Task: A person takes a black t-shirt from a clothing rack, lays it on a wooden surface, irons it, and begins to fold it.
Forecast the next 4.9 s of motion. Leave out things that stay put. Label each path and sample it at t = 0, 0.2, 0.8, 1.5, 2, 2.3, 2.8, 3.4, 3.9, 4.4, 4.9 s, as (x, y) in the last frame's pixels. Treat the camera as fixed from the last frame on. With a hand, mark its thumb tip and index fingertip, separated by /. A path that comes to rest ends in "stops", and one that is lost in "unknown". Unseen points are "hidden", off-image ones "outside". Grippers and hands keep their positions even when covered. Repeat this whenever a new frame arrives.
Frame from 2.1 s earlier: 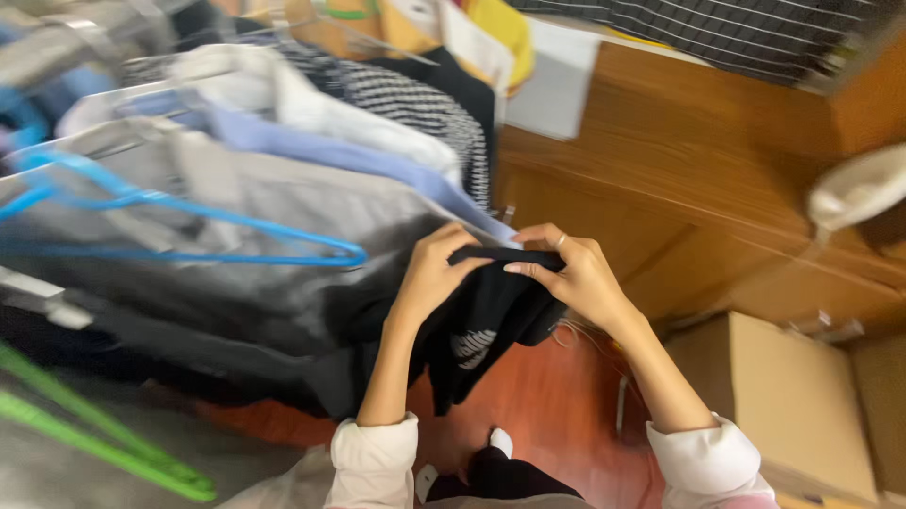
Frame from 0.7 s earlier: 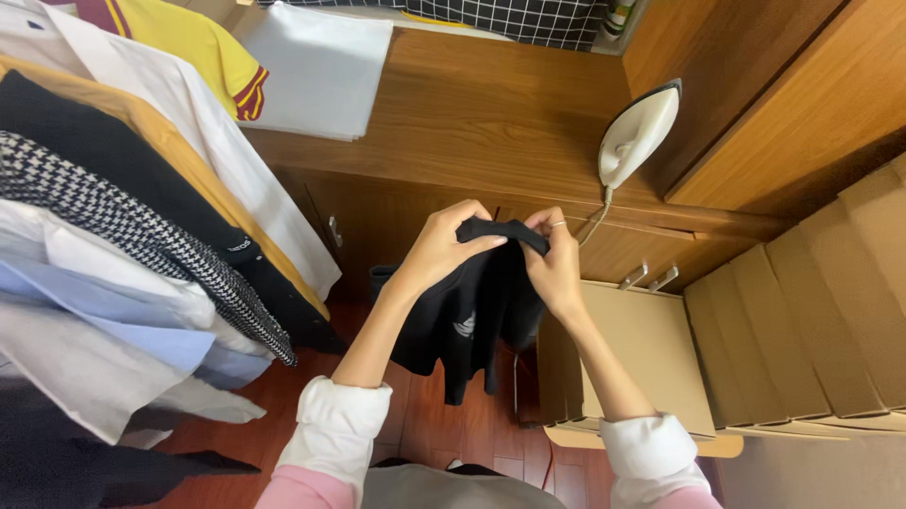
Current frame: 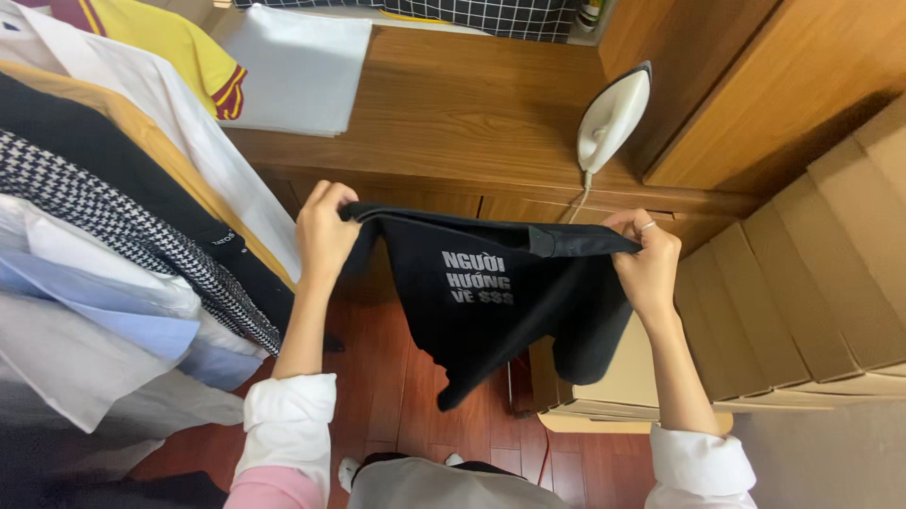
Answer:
black t-shirt with white lettering: (484, 294) (484, 298) (471, 324) (460, 299) (474, 294) (470, 291) (457, 280) (414, 164) (427, 140) (429, 117) (426, 101)
left hand: (358, 214)/(352, 207) (365, 223)/(356, 214) (359, 286)/(374, 272) (310, 213)/(314, 211) (333, 228)/(333, 228) (324, 204)/(324, 201) (327, 205)/(328, 207) (305, 90)/(300, 98) (339, 44)/(335, 49) (345, 11)/(343, 13) outside
right hand: (606, 233)/(607, 227) (620, 238)/(618, 229) (619, 250)/(618, 237) (608, 249)/(609, 236) (617, 260)/(617, 253) (635, 242)/(631, 228) (600, 229)/(594, 232) (538, 113)/(543, 110) (548, 89)/(548, 83) (534, 69)/(535, 63) (526, 41)/(526, 34)

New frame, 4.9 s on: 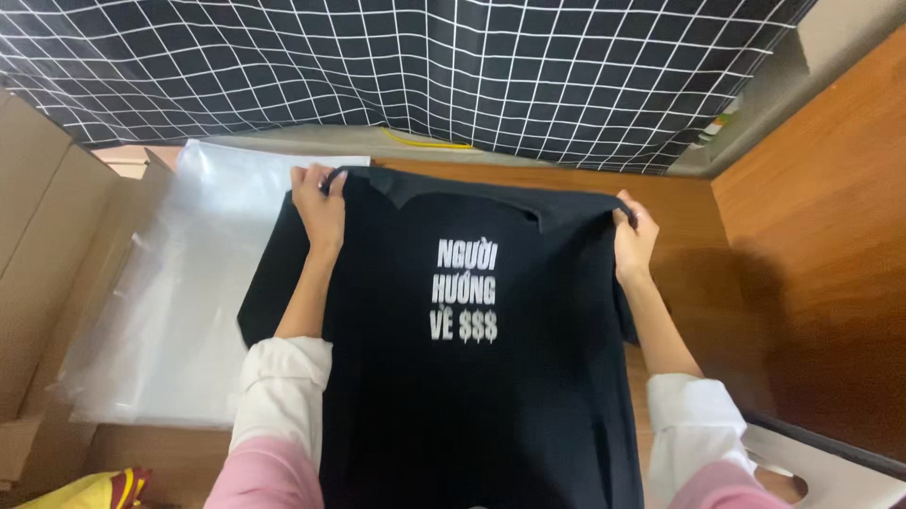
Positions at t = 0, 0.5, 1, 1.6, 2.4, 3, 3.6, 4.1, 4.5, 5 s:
black t-shirt with white lettering: (464, 339) (457, 340) (455, 335) (455, 330) (448, 334) (450, 329) stops
left hand: (339, 172)/(334, 176) (440, 257)/(424, 237) (434, 237)/(419, 214) (424, 202)/(404, 182) (524, 249)/(520, 229) stops
right hand: (616, 209)/(616, 198) (511, 270)/(514, 248) (498, 247)/(503, 227) (497, 205)/(510, 184) (625, 270)/(657, 270) (679, 225)/(681, 219) (652, 260)/(678, 258) (604, 254)/(622, 239) (637, 252)/(659, 237) (562, 231)/(578, 210)

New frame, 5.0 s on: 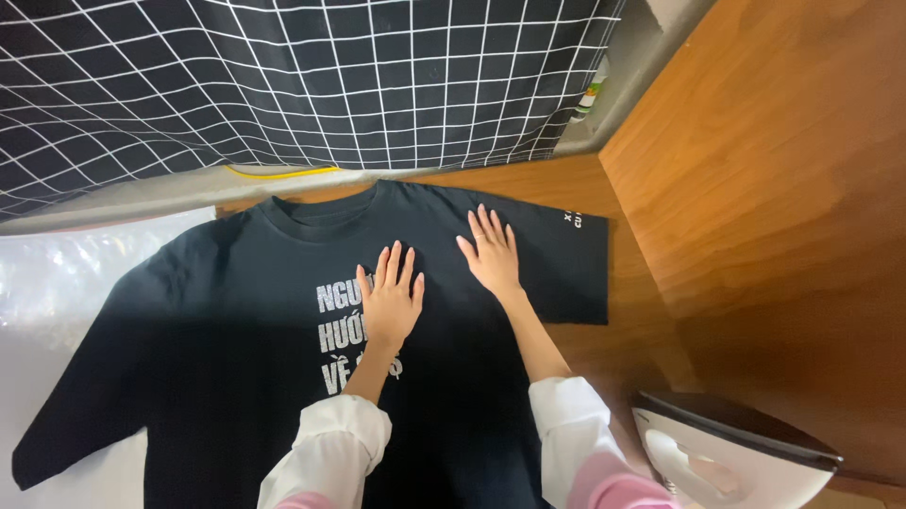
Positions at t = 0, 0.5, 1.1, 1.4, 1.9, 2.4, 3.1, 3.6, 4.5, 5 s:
left hand: (421, 275)/(413, 250) (421, 274)/(412, 249) (264, 325)/(247, 303) (184, 357)/(166, 340) (124, 366)/(116, 358) (154, 371)/(124, 369) (100, 370)/(83, 379) (156, 355)/(146, 332) (217, 277)/(200, 254) (158, 291)/(130, 273)
right hand: (458, 240)/(470, 213) (552, 234)/(575, 221) (387, 301)/(391, 271) (390, 302)/(394, 272) (390, 302)/(397, 274) (392, 300)/(400, 272) (391, 299)/(401, 271) (394, 301)/(402, 271) (224, 300)/(215, 270) (228, 252)/(238, 219)

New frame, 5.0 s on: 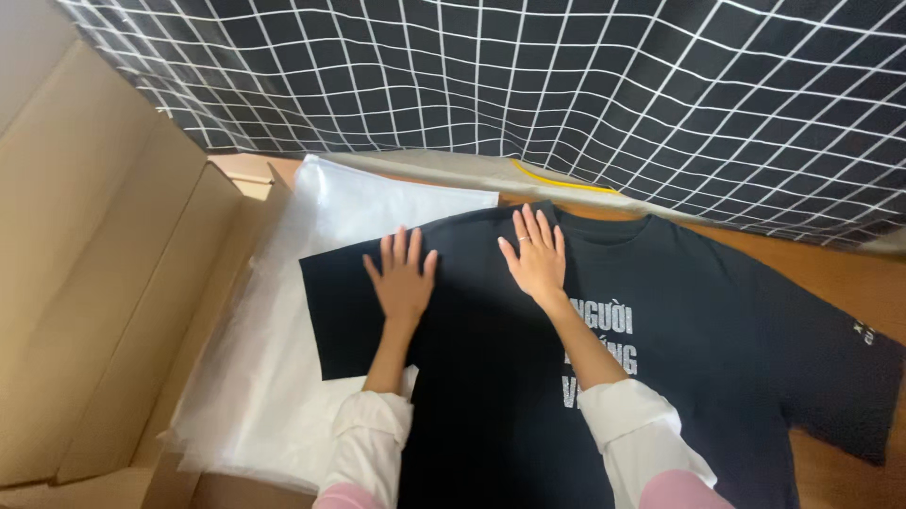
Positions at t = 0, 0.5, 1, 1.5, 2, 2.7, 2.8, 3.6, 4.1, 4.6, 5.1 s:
black t-shirt with white lettering: (595, 393) (596, 402) (590, 410) (594, 422) (591, 422) (599, 430) (603, 435) (602, 448) (610, 469) (602, 458) (604, 444)
left hand: (433, 254)/(418, 231) (424, 265)/(408, 244) (492, 287)/(478, 260) (505, 349)/(490, 320) (557, 391)/(538, 358) (441, 429)/(430, 410) (440, 448)/(428, 430) (392, 505)/outside outside outside outside
right hand: (501, 242)/(516, 214) (486, 275)/(489, 248) (715, 340)/(740, 321) (637, 374)/(654, 347) (592, 396)/(616, 367) (772, 487)/(786, 471) outside/(796, 498) outside outside outside outside

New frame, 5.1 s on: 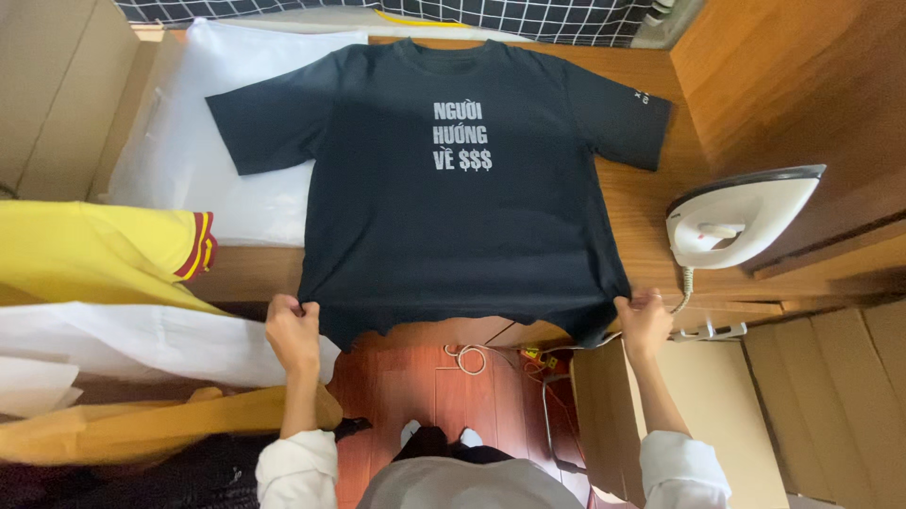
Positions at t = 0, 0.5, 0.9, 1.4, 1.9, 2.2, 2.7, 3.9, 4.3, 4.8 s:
black t-shirt with white lettering: (462, 184) (461, 187) (464, 185) (460, 189) (465, 194) (464, 204) (461, 200) (460, 206) (459, 213) (457, 222)
left hand: (301, 306)/(293, 308) (312, 289)/(307, 336) (323, 312)/(352, 319) (321, 311)/(352, 315) (251, 346)/(299, 315) (279, 349)/(313, 340) (308, 345)/(334, 342) (275, 325)/(296, 326) (279, 359)/(309, 344) (284, 390)/(291, 377)
right hand: (623, 300)/(636, 301) (608, 303)/(595, 312) (608, 312)/(571, 319) (605, 335)/(601, 347) (684, 303)/(655, 299) (682, 293)/(657, 295) (638, 302)/(627, 298) (637, 297)/(615, 303) (646, 330)/(616, 328) (636, 352)/(599, 358)

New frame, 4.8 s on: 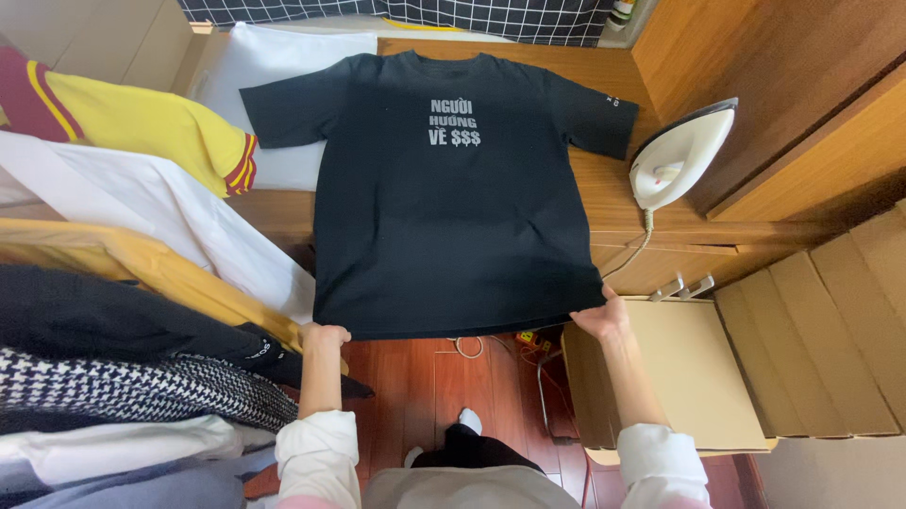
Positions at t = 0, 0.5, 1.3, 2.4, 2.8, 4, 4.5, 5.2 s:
black t-shirt with white lettering: (453, 184) (454, 183) (451, 166) (450, 170) (451, 169) (456, 184) (457, 174) (454, 153)
left hand: (302, 313)/(308, 308) (307, 308)/(301, 310) (325, 238)/(309, 241) (306, 227)/(301, 231) (308, 215)/(298, 222) (339, 152)/(331, 159) (335, 125)/(324, 133) (402, 129)/(389, 116)
right hand: (605, 275)/(576, 290) (605, 314)/(593, 339) (587, 238)/(596, 237) (575, 220)/(590, 224) (582, 210)/(591, 216) (566, 160)/(572, 171) (572, 144)/(576, 157) (469, 141)/(478, 121)

